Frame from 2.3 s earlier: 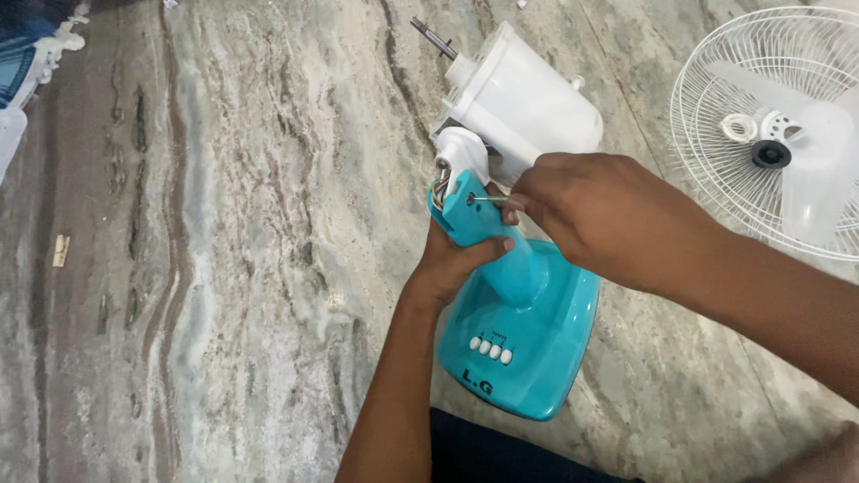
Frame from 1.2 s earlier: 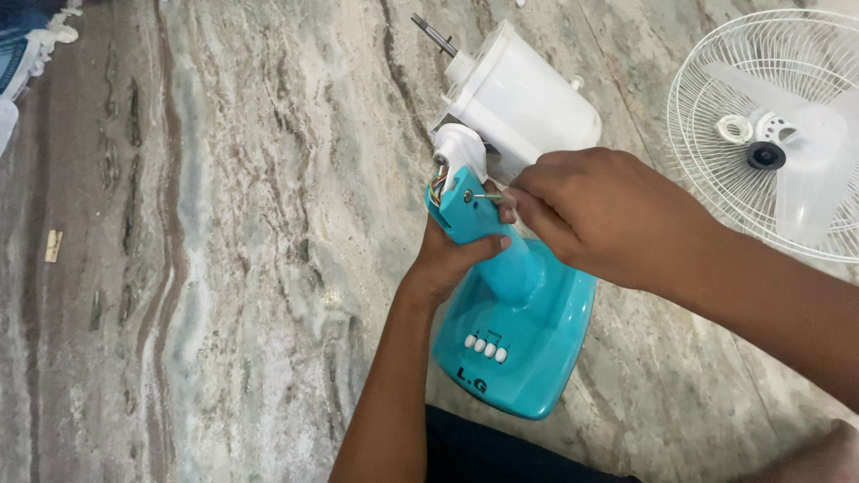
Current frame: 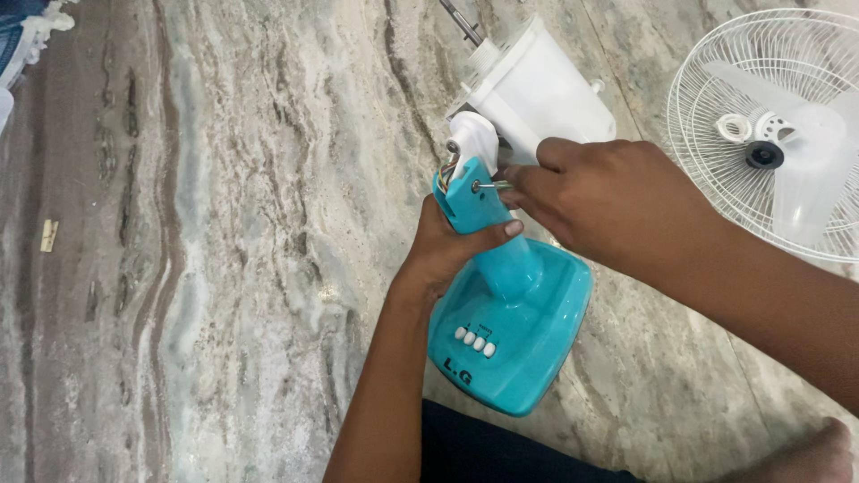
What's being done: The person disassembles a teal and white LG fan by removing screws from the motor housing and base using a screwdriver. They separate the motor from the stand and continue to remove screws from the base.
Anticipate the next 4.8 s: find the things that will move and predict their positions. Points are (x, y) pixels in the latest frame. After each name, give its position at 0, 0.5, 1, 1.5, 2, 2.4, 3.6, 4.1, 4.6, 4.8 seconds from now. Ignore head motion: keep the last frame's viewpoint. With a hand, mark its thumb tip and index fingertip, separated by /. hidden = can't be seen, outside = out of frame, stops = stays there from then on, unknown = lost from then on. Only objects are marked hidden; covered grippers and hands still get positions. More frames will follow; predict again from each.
teal fan stand with white motor: (503, 250) (487, 247) (477, 255) (486, 256) (491, 256) (492, 253) (498, 247) (510, 254) stops
green-handled screwdriver: (514, 185) (517, 186) (519, 188) (515, 192) (500, 195) (497, 195) (516, 186) (539, 192) (566, 185) (564, 186)
small metal screw: (476, 186) (441, 176) (426, 189) (450, 189) (454, 190) (451, 190) (480, 181) (498, 185) (520, 178) (518, 183)
left hand: (511, 231)/(498, 191) (489, 218)/(472, 180) (475, 236)/(468, 200) (491, 238)/(487, 200) (496, 234)/(484, 187) (496, 225)/(482, 191) (511, 223)/(509, 194) (525, 228)/(521, 186) (535, 231)/(532, 191) (534, 231)/(533, 194)
right hand: (524, 211)/(545, 189) (518, 211)/(480, 187) (519, 204)/(515, 188) (506, 206)/(506, 192) (507, 213)/(502, 195) (507, 215)/(496, 171) (520, 207)/(526, 183) (557, 208)/(533, 183) (572, 192)/(563, 192) (573, 203)/(563, 186)

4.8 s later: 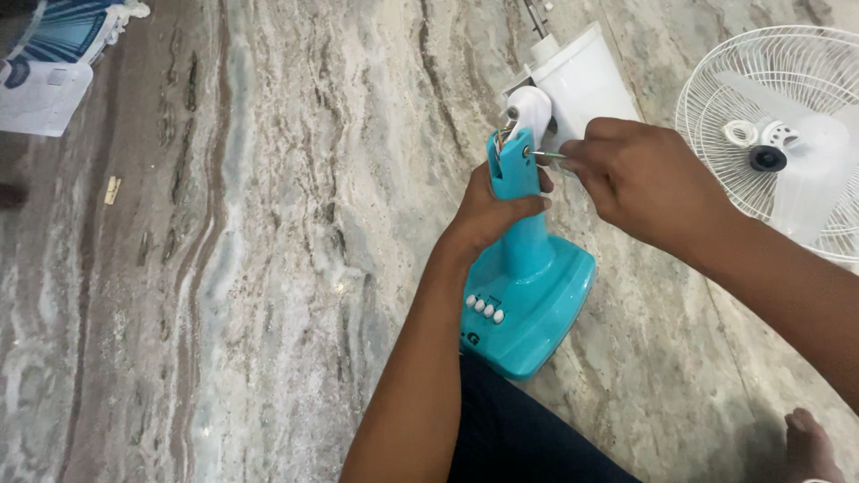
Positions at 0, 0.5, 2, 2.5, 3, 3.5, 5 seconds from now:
green-handled screwdriver: (568, 157) (563, 163) (576, 164) (569, 156) (587, 154) stops
right hand: (574, 172)/(567, 157) (571, 170)/(566, 178) (581, 169)/(586, 185) (609, 183)/(572, 145) (577, 163)/(580, 152) (586, 164)/(595, 154) (588, 161)/(590, 159)

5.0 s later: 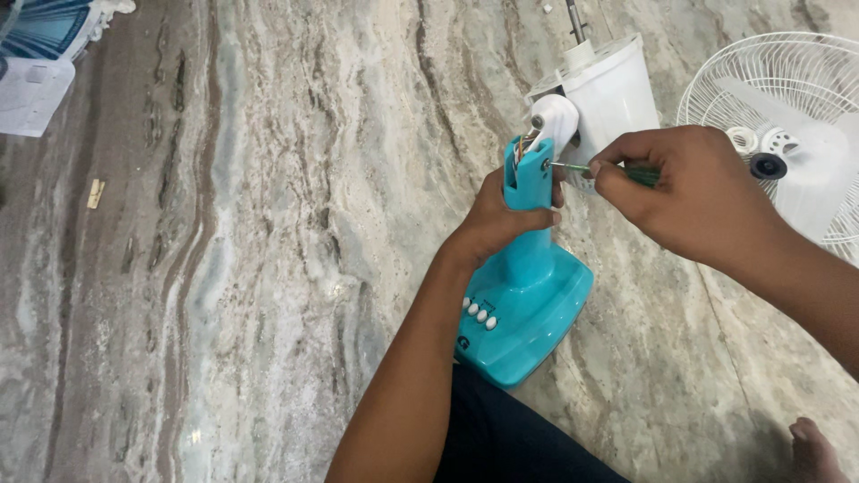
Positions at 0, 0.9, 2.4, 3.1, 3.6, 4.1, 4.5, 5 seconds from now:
green-handled screwdriver: (605, 172) (603, 173) (595, 180) (595, 175) (586, 173) (580, 167) (588, 173) (593, 174)
right hand: (604, 177)/(604, 173) (606, 179)/(603, 175) (584, 195)/(583, 173) (591, 183)/(595, 183) (588, 196)/(591, 168) (613, 195)/(592, 161) (587, 180)/(577, 190) (598, 189)/(599, 190)

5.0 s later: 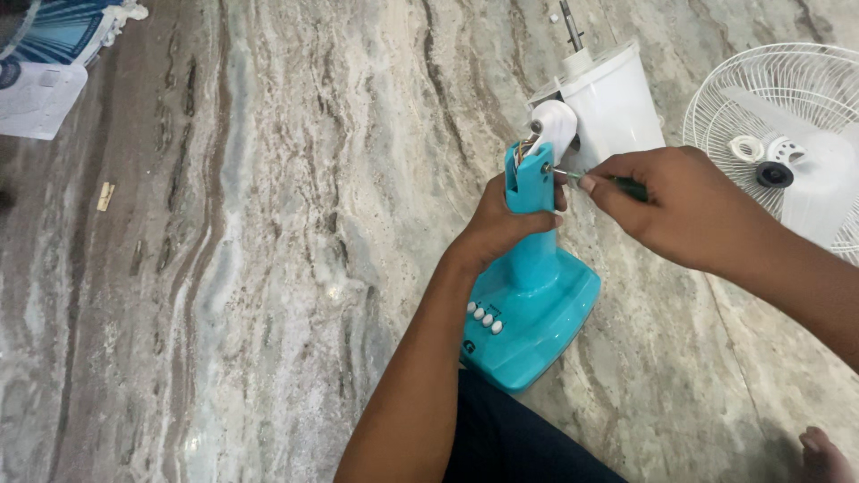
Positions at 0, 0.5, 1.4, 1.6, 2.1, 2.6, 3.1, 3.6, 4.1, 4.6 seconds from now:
right hand: (605, 196)/(605, 198) (596, 201)/(592, 183) (598, 185)/(591, 194) (625, 202)/(600, 172) (609, 195)/(603, 185) (595, 184)/(608, 188) (608, 203)/(607, 178) (634, 204)/(606, 171) (605, 197)/(593, 188) (614, 191)/(596, 159)

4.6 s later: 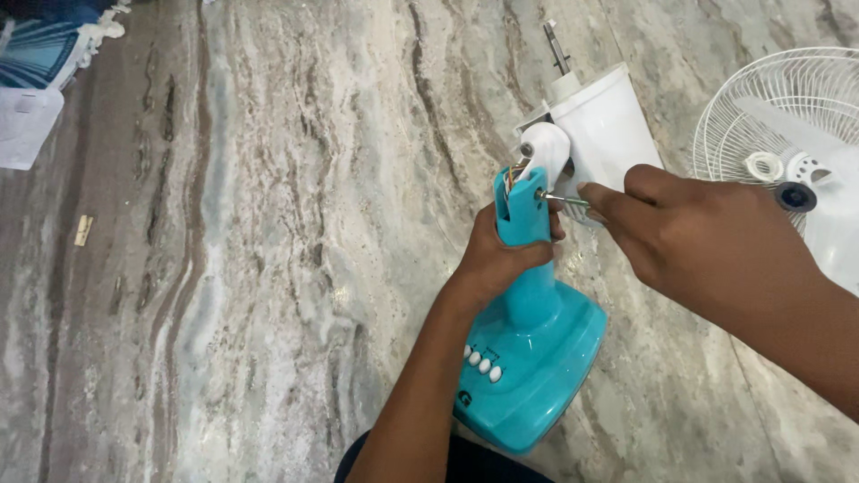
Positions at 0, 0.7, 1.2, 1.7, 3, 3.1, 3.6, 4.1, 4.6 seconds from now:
green-handled screwdriver: (589, 204) (566, 197) (569, 200) (563, 192) (550, 193) (548, 190) (549, 196) (551, 194) (542, 188)
small metal screw: (541, 195) (526, 186) (522, 190) (509, 187) (502, 189) stops
left hand: (550, 250)/(556, 209) (543, 244)/(547, 215) (542, 245)/(542, 209) (539, 239)/(533, 202) (536, 239)/(529, 206) (535, 238)/(530, 206) (535, 240)/(530, 209) stops
right hand: (616, 228)/(595, 191) (613, 229)/(578, 194) (580, 222)/(580, 206) (602, 214)/(560, 180) (565, 222)/(567, 199) (572, 212)/(562, 188) (565, 217)/(570, 208) (560, 218)/(565, 193) (575, 199)/(553, 178)

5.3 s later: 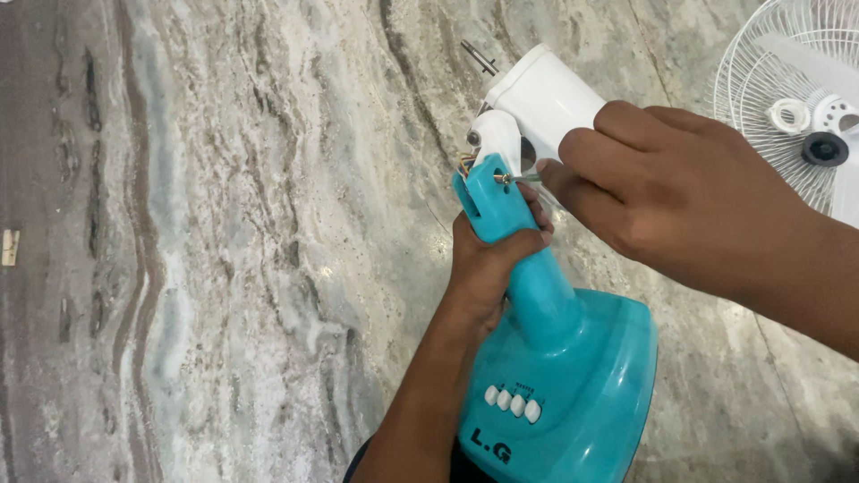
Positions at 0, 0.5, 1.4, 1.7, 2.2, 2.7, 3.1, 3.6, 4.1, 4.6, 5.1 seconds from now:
teal fan stand with white motor: (533, 270) (532, 275) (552, 281) (553, 280) (559, 282) (559, 288) (558, 284) (540, 270) (539, 266) (523, 267) (509, 275)
green-handled screwdriver: (548, 177) (553, 182) (543, 200) (582, 171) (529, 203) (530, 262) (545, 197) (578, 190) (578, 186) (571, 184) (556, 182)
small metal screw: (502, 178) (502, 183) (507, 198) (494, 198) (501, 197) (507, 196) (512, 196) (491, 184) (489, 180) (479, 181) (470, 195)
left hand: (543, 237)/(535, 196) (543, 244)/(539, 201) (549, 258)/(539, 210) (548, 259)/(541, 206) (550, 253)/(540, 195) (565, 259)/(542, 188) (558, 255)/(554, 210) (544, 241)/(531, 199) (543, 238)/(534, 198) (532, 237)/(523, 196) (519, 243)/(506, 202)
right hand: (590, 198)/(564, 173) (592, 205)/(561, 176) (606, 224)/(563, 191) (589, 188)/(596, 165) (519, 220)/(527, 194) (565, 219)/(552, 203) (531, 224)/(545, 192) (558, 213)/(555, 187) (573, 191)/(561, 185) (555, 186)/(555, 188) (546, 185)/(555, 183)

